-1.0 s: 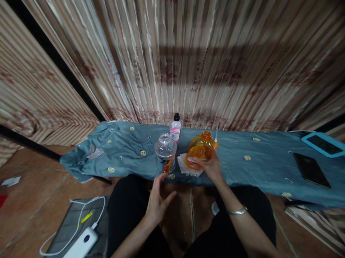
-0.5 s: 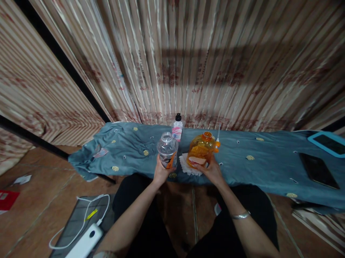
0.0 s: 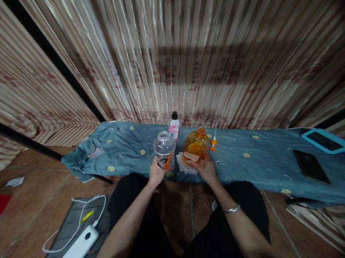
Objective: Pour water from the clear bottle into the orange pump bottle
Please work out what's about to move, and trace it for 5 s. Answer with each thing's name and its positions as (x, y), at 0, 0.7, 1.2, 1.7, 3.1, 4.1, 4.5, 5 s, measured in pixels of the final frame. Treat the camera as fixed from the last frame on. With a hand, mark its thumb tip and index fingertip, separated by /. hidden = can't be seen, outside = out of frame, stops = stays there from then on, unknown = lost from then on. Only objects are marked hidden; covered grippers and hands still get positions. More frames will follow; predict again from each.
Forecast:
clear plastic bottle with orange and silver label: (164, 151) (179, 178) (184, 193) (182, 185) (163, 163) (164, 167) (171, 166) (178, 168)
orange translucent pump bottle: (196, 147) (194, 145) (194, 145) (194, 145) (193, 148) (196, 150) (197, 143) (203, 145)
left hand: (173, 168)/(163, 158) (184, 202)/(178, 176) (160, 195)/(175, 187) (162, 194)/(171, 188) (144, 173)/(148, 166) (143, 178)/(147, 167) (152, 180)/(156, 169) (157, 180)/(166, 173)
right hand: (188, 158)/(198, 151) (171, 200)/(187, 160) (175, 205)/(186, 182) (197, 191)/(205, 160) (186, 156)/(192, 143) (188, 159)/(195, 144) (190, 153)/(193, 144) (189, 154)/(194, 143)

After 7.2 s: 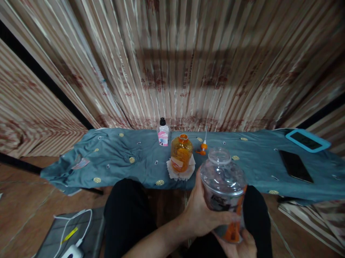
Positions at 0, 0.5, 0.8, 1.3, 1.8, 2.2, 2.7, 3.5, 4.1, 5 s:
clear plastic bottle with orange and silver label: (224, 196) (235, 198) (228, 191) (217, 185) (221, 184) (227, 186) (240, 193) (236, 193) (242, 196) (239, 195)
left hand: (240, 223)/(213, 165) (183, 161)/(175, 136) (190, 162)/(184, 148) (189, 162)/(183, 148) (190, 164)/(183, 149) (189, 164)/(184, 148) (189, 164)/(187, 150) (187, 162)/(184, 146) stops

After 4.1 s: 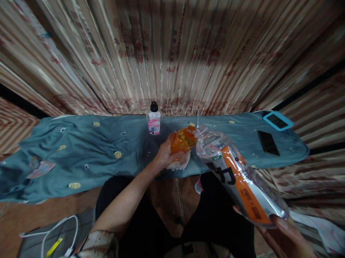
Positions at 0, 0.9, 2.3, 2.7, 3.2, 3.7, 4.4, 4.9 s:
right hand: (270, 206)/(258, 189) (270, 209)/(259, 188) (272, 209)/(259, 185) (271, 210)/(258, 187) (272, 212)/(258, 187) (275, 210)/(263, 185) (275, 211)/(260, 184) (272, 209)/(260, 184)

